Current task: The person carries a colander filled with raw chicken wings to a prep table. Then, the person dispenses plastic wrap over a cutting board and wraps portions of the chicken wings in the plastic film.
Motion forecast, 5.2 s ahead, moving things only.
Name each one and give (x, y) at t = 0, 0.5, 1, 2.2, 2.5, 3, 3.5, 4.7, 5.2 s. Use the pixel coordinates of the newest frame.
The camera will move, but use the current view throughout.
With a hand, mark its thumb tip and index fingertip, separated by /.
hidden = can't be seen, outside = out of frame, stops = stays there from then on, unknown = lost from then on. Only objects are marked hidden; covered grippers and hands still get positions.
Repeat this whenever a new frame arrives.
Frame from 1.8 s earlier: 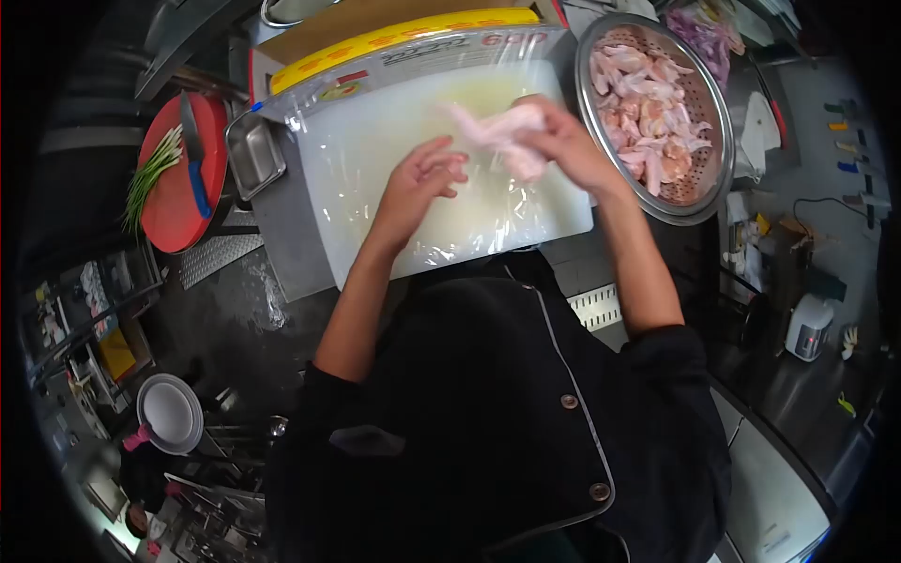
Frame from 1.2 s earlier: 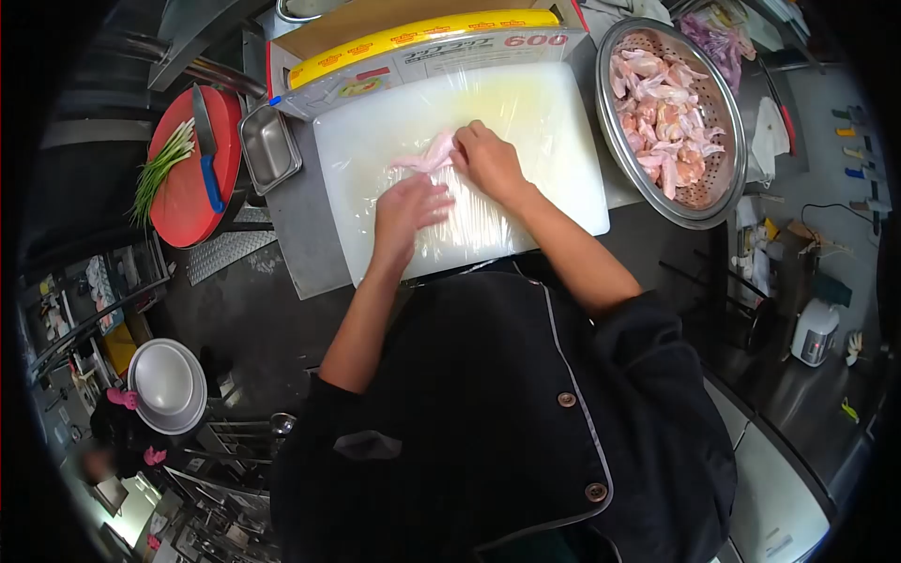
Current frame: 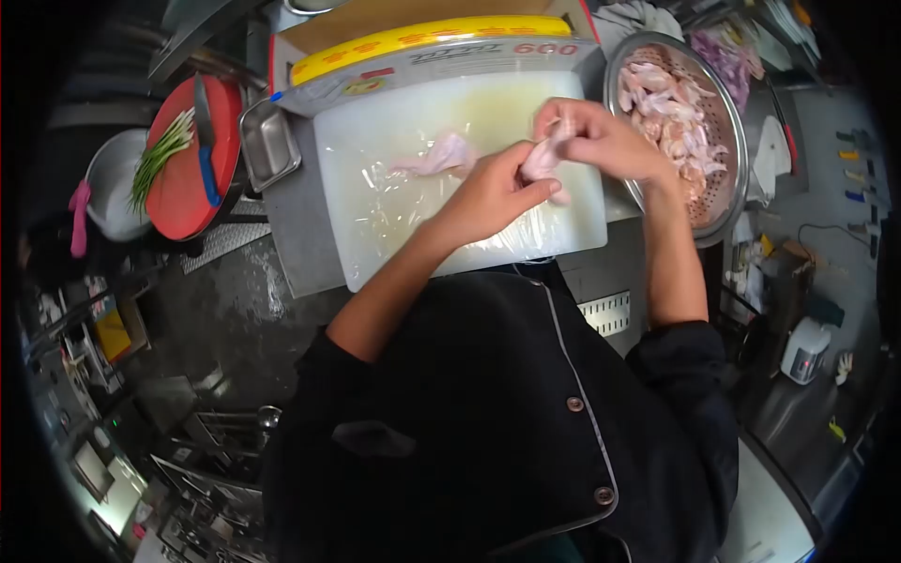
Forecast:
raw chicken wing: (543, 156) (449, 164) (439, 167) (444, 149) (444, 149) (444, 149) (444, 149) hidden hidden
raw chicken wing: hidden hidden hidden hidden (648, 94) (624, 109) (422, 181) (449, 140) (451, 144)
left hand: (536, 174)/(534, 144) (418, 170)/(433, 172) (427, 189)/(411, 184) (450, 165)/(435, 126) (452, 165)/(429, 121) (476, 166)/(460, 127) (436, 185)/(444, 182) (450, 146)/(437, 120) (460, 157)/(450, 115)
right hand: (563, 145)/(538, 131) (462, 172)/(462, 158) (458, 171)/(467, 158) (596, 100)/(597, 98) (649, 99)/(655, 95) (636, 63)/(623, 64) (460, 172)/(456, 152) (465, 125)/(468, 122) (628, 81)/(631, 80)

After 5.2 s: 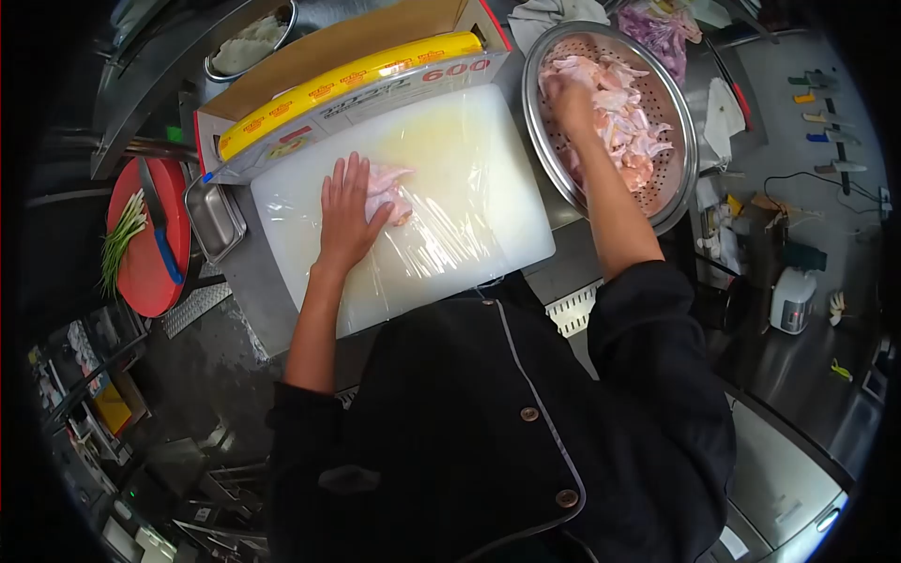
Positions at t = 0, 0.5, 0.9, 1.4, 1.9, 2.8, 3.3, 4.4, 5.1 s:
raw chicken wing: (560, 84) (389, 178) (374, 229) (375, 215) (375, 215) hidden hidden hidden hidden
raw chicken wing: hidden hidden hidden hidden (578, 75) (342, 221) (377, 210) (377, 210) hidden
sheet of plastic wrap: (408, 211) (408, 211) (408, 211) (408, 211) (408, 211) (408, 211) (408, 211) (399, 214) (380, 207)
left hand: (387, 203)/(369, 164) (382, 192)/(366, 149) (389, 256)/(371, 225) (392, 225)/(366, 183) (361, 221)/(322, 190) (366, 240)/(318, 212) (398, 241)/(352, 194) (387, 224)/(368, 186) (339, 336)/(330, 336)
right hand: (550, 81)/(555, 79) (455, 110)/(439, 119) (407, 186)/(402, 190) (466, 130)/(464, 128) (568, 91)/(577, 89) (339, 208)/(339, 191) (398, 219)/(390, 188) (405, 273)/(422, 272) (318, 189)/(328, 178)

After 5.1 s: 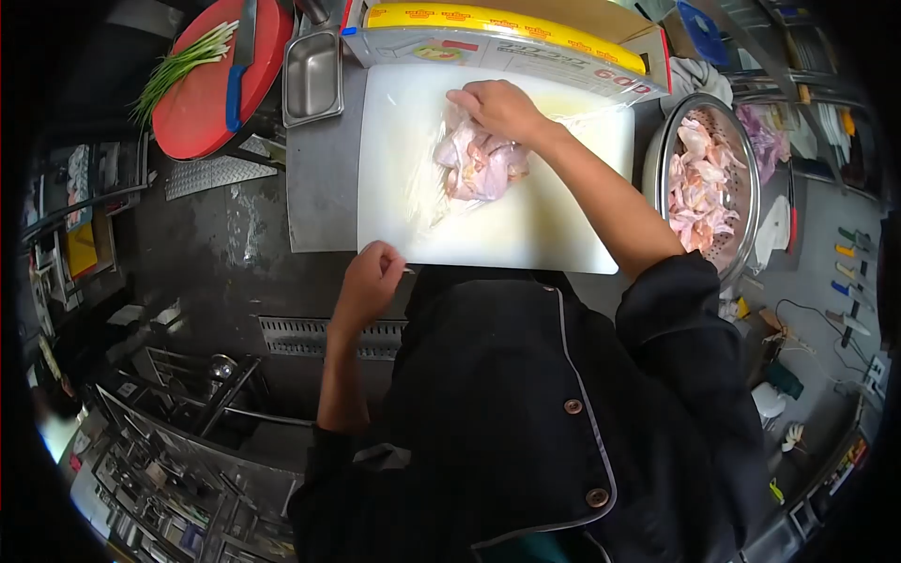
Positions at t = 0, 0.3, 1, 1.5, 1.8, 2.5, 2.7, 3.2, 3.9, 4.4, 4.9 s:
plastic-wrapped bundle of chicken wings: (479, 159) (479, 159) (479, 159) (479, 159) (479, 159) (493, 141) (494, 145) (496, 141) (488, 150) stops
sheet of plastic wrap: (465, 158) (489, 135) (478, 146) (483, 133) (488, 139) (479, 152) (482, 149) (482, 147) hidden hidden hidden
sheet of plastic wrap: hidden hidden hidden hidden hidden hidden hidden hidden (517, 24) outside outside
blue slide cutter: (349, 31) (349, 31) (347, 32) (607, 66) (647, 83) stops
left hand: (402, 259)/(391, 255) (506, 134)/(501, 137) (475, 139)/(461, 111) (384, 45)/(386, 50) (442, 74)/(440, 77) (491, 223)/(497, 212) (454, 152)/(464, 142) (484, 184)/(486, 138) outside/(394, 4) outside outside
right hand: (459, 106)/(469, 102) (515, 104)/(519, 87) (364, 42)/(368, 35) (602, 59)/(608, 60) (624, 106)/(621, 108) (487, 195)/(481, 182) (473, 218)/(465, 207) (498, 191)/(498, 164) (632, 31)/(633, 36) (677, 9)/(682, 13) outside/(755, 2)

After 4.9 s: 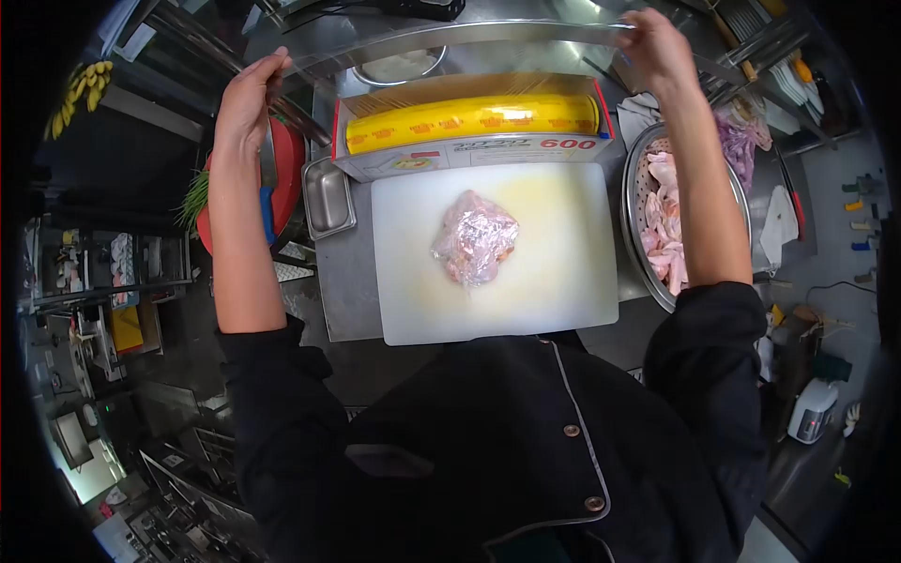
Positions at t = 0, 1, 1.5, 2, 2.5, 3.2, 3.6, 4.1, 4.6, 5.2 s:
plastic-wrapped bundle of chicken wings: (474, 238) (474, 238) (474, 238) (486, 222) (461, 100) (481, 198) (484, 197) (487, 174) (518, 170) (621, 97)
sheet of plastic wrap: (462, 63) (487, 244) (472, 217) (480, 189) (463, 108) (481, 172) (463, 184) (482, 169) hidden hidden
left hand: (280, 54)/(290, 56) (381, 315)/(374, 318) (375, 292)/(380, 290) (461, 198)/(469, 209) (403, 72)/(422, 77) (468, 205)/(479, 195) (468, 205)/(472, 186) (452, 181)/(464, 148) (512, 195)/(496, 152) (506, 184)/(492, 165)
right hand: (643, 8)/(645, 12) (602, 313)/(604, 309) (581, 256)/(581, 249) (497, 179)/(492, 198) (508, 74)/(498, 76) (581, 169)/(582, 170) (444, 129)/(449, 121) (435, 145)/(431, 135) (568, 169)/(540, 152) (640, 82)/(644, 83)

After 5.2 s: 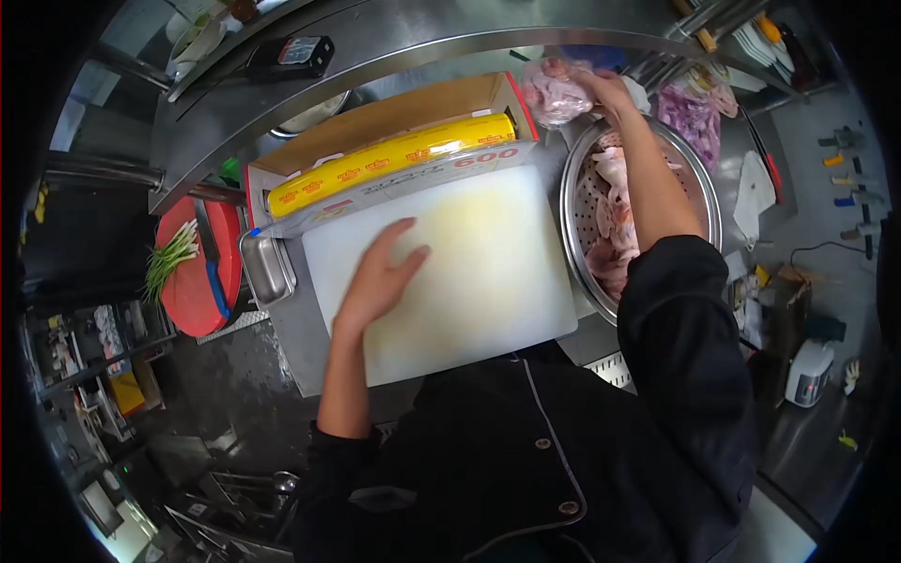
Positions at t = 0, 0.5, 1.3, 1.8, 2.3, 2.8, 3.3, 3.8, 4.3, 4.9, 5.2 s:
sheet of plastic wrap: hidden (382, 167) (366, 107) (346, 73) (396, 199) (434, 289) (444, 277) (435, 276) stops
raw chicken wing: hidden hidden hidden hidden hidden hidden hidden (656, 269) (411, 304) (423, 299) (422, 302)
left hand: (416, 249)/(403, 223) (278, 199)/(260, 207) (182, 168)/(192, 171) (89, 161)/(98, 159) unknown
right hand: (574, 74)/(580, 73) (474, 129)/(479, 128) (519, 27)/(527, 33) outside unknown

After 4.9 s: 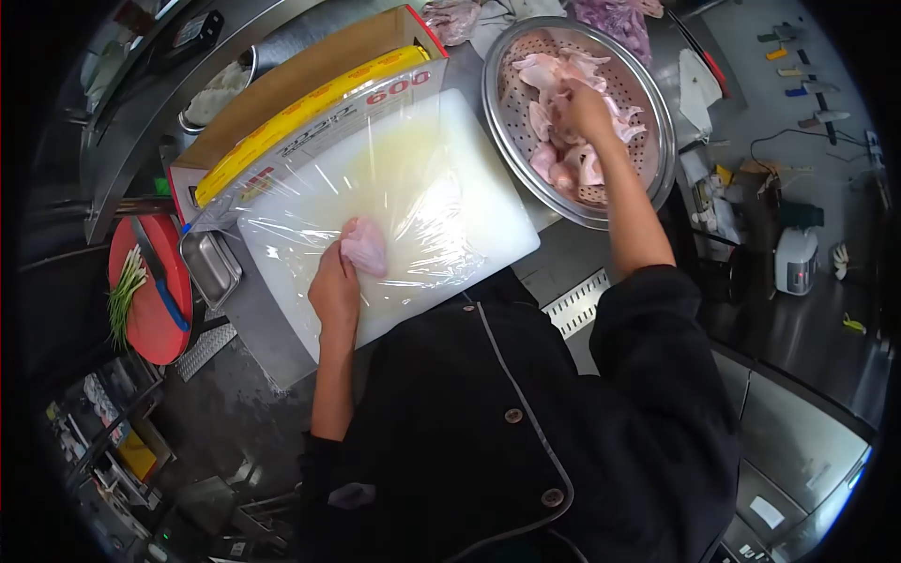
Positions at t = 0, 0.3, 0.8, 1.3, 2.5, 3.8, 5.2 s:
raw chicken wing: hidden (541, 76) (480, 68) (305, 249) (349, 216) hidden hidden
raw chicken wing: hidden hidden hidden hidden (537, 64) (315, 228) (319, 222)
left hand: (347, 256)/(340, 243) (352, 263)/(340, 248) (352, 280)/(321, 257) (303, 239)/(303, 221) (381, 253)/(340, 224) (307, 239)/(309, 228) (391, 239)/(342, 191)
right hand: (550, 93)/(555, 89) (534, 93)/(545, 87) (506, 89)/(503, 82) (325, 229)/(316, 208) (532, 61)/(537, 52) (318, 215)/(314, 189) (501, 131)/(509, 89)

